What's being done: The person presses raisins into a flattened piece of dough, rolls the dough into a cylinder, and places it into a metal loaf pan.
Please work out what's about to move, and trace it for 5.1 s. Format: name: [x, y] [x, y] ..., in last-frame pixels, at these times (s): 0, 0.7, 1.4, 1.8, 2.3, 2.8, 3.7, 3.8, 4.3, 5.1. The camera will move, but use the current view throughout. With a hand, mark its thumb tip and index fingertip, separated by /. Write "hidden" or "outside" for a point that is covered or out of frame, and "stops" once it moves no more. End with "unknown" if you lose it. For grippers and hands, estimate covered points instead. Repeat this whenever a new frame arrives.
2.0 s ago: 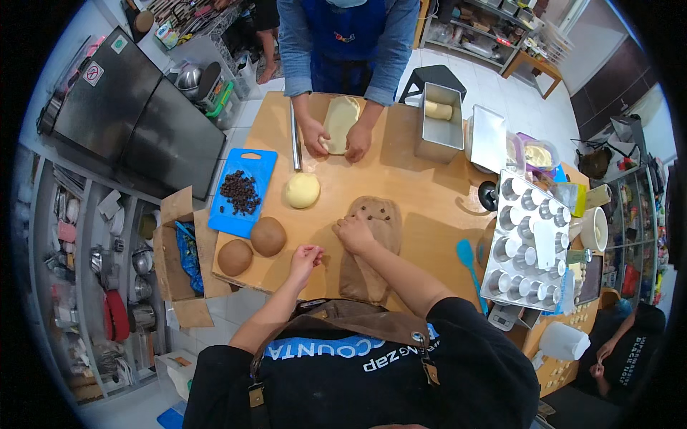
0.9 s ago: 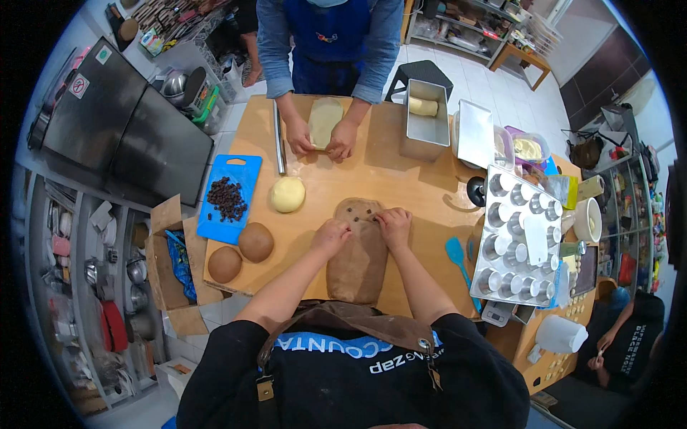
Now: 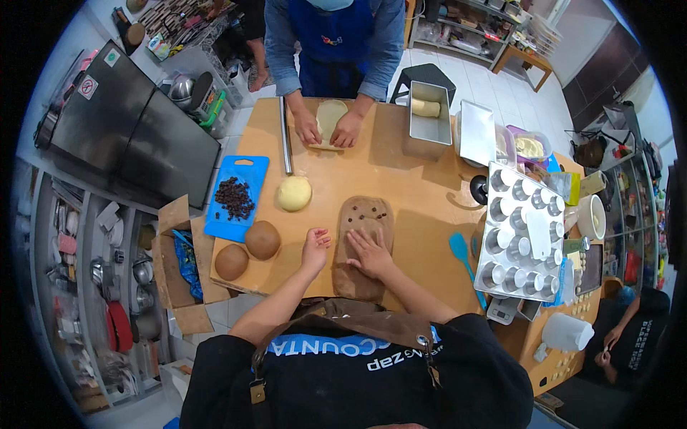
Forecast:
handful of dark raisins: hidden hidden hidden hidden hidden [239, 202] [279, 230] [302, 249] [351, 271] [366, 254]
left hand: [325, 242]/[323, 228] [338, 250]/[318, 223] [239, 265]/[224, 247] [213, 259]/[203, 243] [244, 224]/[245, 203] [240, 216]/[247, 210] [287, 226]/[290, 221] [309, 239]/[313, 235] [356, 257]/[356, 259] [355, 252]/[350, 248]
right hand: [347, 261]/[350, 233] [396, 205]/[388, 197] [386, 223]/[394, 217] [395, 219]/[401, 219] [383, 244]/[403, 239] [390, 272]/[407, 268] [333, 244]/[325, 242] [329, 241]/[315, 239] [358, 263]/[352, 259] [376, 252]/[378, 246]

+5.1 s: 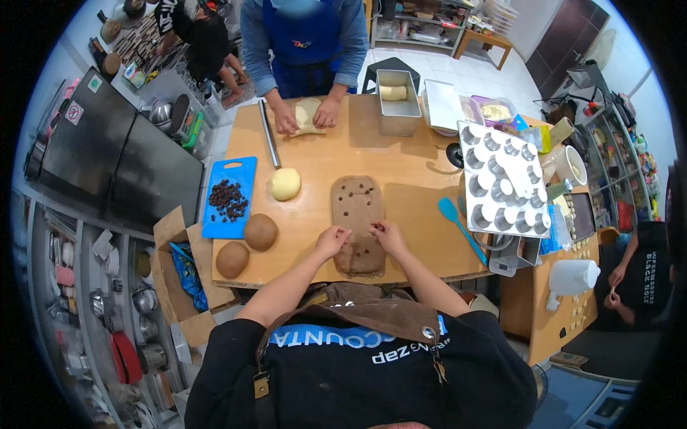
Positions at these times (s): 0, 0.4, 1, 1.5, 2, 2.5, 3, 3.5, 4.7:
handful of dark raisins: hidden hidden hidden hidden hidden hidden [230, 194] [233, 197] [312, 243]
left hand: [350, 233]/[344, 232] [343, 232]/[346, 220] [349, 271]/[360, 249] [311, 266]/[309, 245] [245, 276]/[237, 263] [233, 228]/[228, 210] [241, 201]/[248, 194] [241, 205]/[248, 202] [321, 248]/[328, 236]
right hand: [370, 229]/[371, 224] [378, 226]/[375, 219] [368, 255]/[372, 229] unknown

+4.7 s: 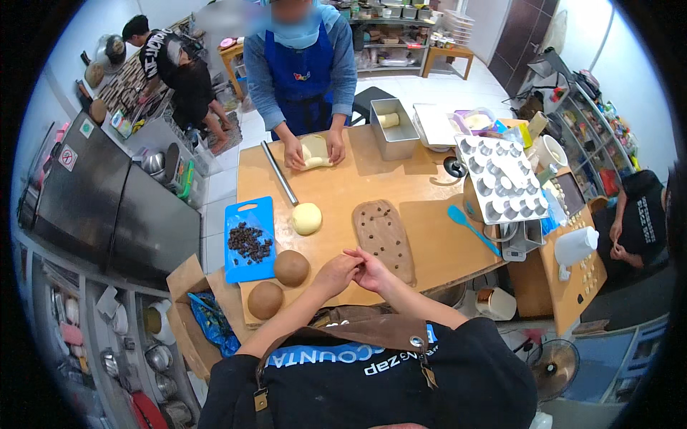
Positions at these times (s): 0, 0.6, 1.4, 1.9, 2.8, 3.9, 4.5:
handful of dark raisins: [355, 266] [374, 265] [382, 222] [375, 230] stops
left hand: [357, 272]/[361, 259] [373, 267]/[370, 253] [350, 277]/[341, 262] [348, 285]/[338, 274] [344, 292]/[337, 283] [345, 293]/[340, 285] [314, 312]/[309, 304]
right hand: [358, 248]/[344, 252] [369, 255]/[363, 258] [377, 223]/[374, 223] [395, 225]/[391, 221] [382, 221]/[382, 217] [378, 211]/[383, 187] [373, 219]/[378, 202]

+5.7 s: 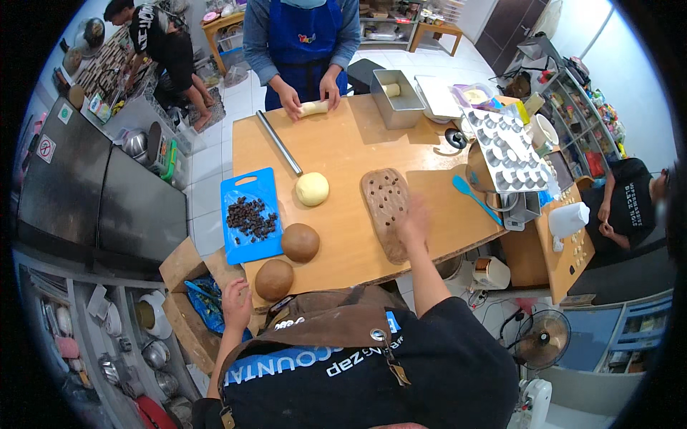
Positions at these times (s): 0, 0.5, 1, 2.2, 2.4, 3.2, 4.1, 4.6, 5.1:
handful of dark raisins: hidden hidden hidden hidden hidden hidden [248, 217] [264, 203] [392, 219]
left hand: [249, 294]/[245, 285] [256, 298]/[252, 291] [251, 296]/[247, 288] [252, 291]/[245, 283] [262, 272]/[243, 249] [261, 216]/[241, 204] [255, 222]/[253, 213] [272, 203]/[269, 199] [397, 223]/[394, 213]
right hand: [398, 210]/[415, 194] [392, 209]/[410, 192] [393, 218]/[404, 203] [388, 223]/[402, 201] [390, 225]/[403, 206] [427, 260]/[443, 245] [423, 256]/[435, 240] [418, 239]/[424, 229] [398, 206]/[384, 207]

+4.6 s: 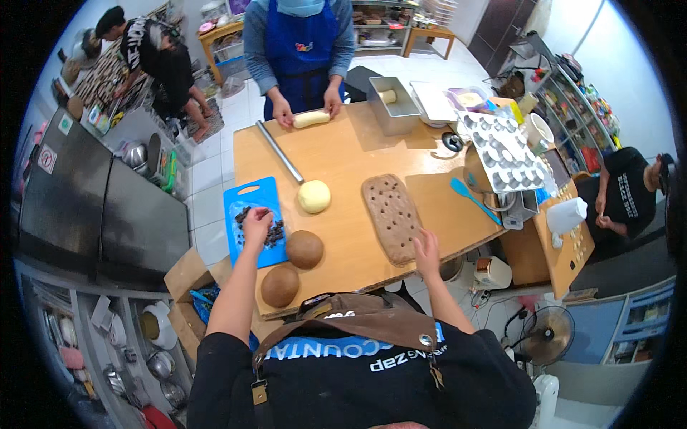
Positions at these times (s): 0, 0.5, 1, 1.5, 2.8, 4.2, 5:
handful of dark raisins: [263, 213] [389, 222] [392, 234] [397, 242] [399, 238] [397, 217] [394, 214]
left hand: [271, 213]/[268, 209] [395, 226]/[391, 217] [379, 224]/[371, 217] [385, 257]/[387, 246] [381, 241]/[377, 234] [380, 243]/[380, 233] [380, 229]/[378, 223]
right hand: [416, 241]/[421, 230] [394, 210]/[381, 212] [388, 241]/[381, 235] [401, 244]/[396, 240] [412, 241]/[402, 237] [399, 211]/[391, 204] [396, 207]/[394, 203]

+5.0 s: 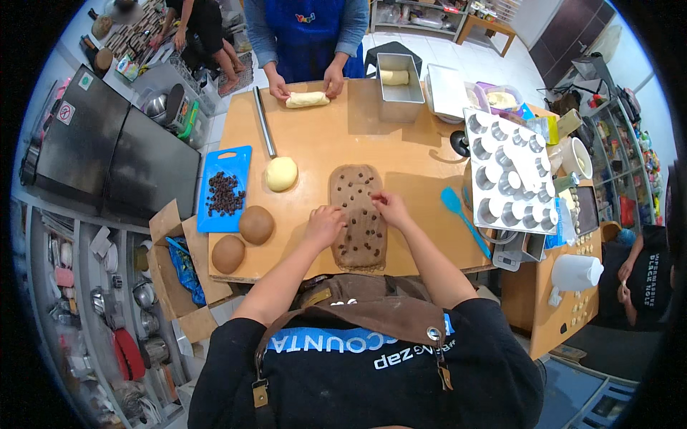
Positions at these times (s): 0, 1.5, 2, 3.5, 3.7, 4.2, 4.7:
handful of dark raisins: [365, 210] [358, 229] stops
left hand: [343, 223]/[344, 216] [338, 220]/[339, 215] [336, 228]/[338, 216] [265, 271]/[246, 250] [247, 275]/[228, 255] [219, 258]/[204, 239] [233, 228]/[224, 208]
right hand: [371, 203]/[372, 198] [382, 237]/[385, 216] [376, 246]/[382, 221] [363, 180]/[376, 160] [360, 196]/[374, 175] [344, 204]/[351, 185] [350, 208]/[360, 194]

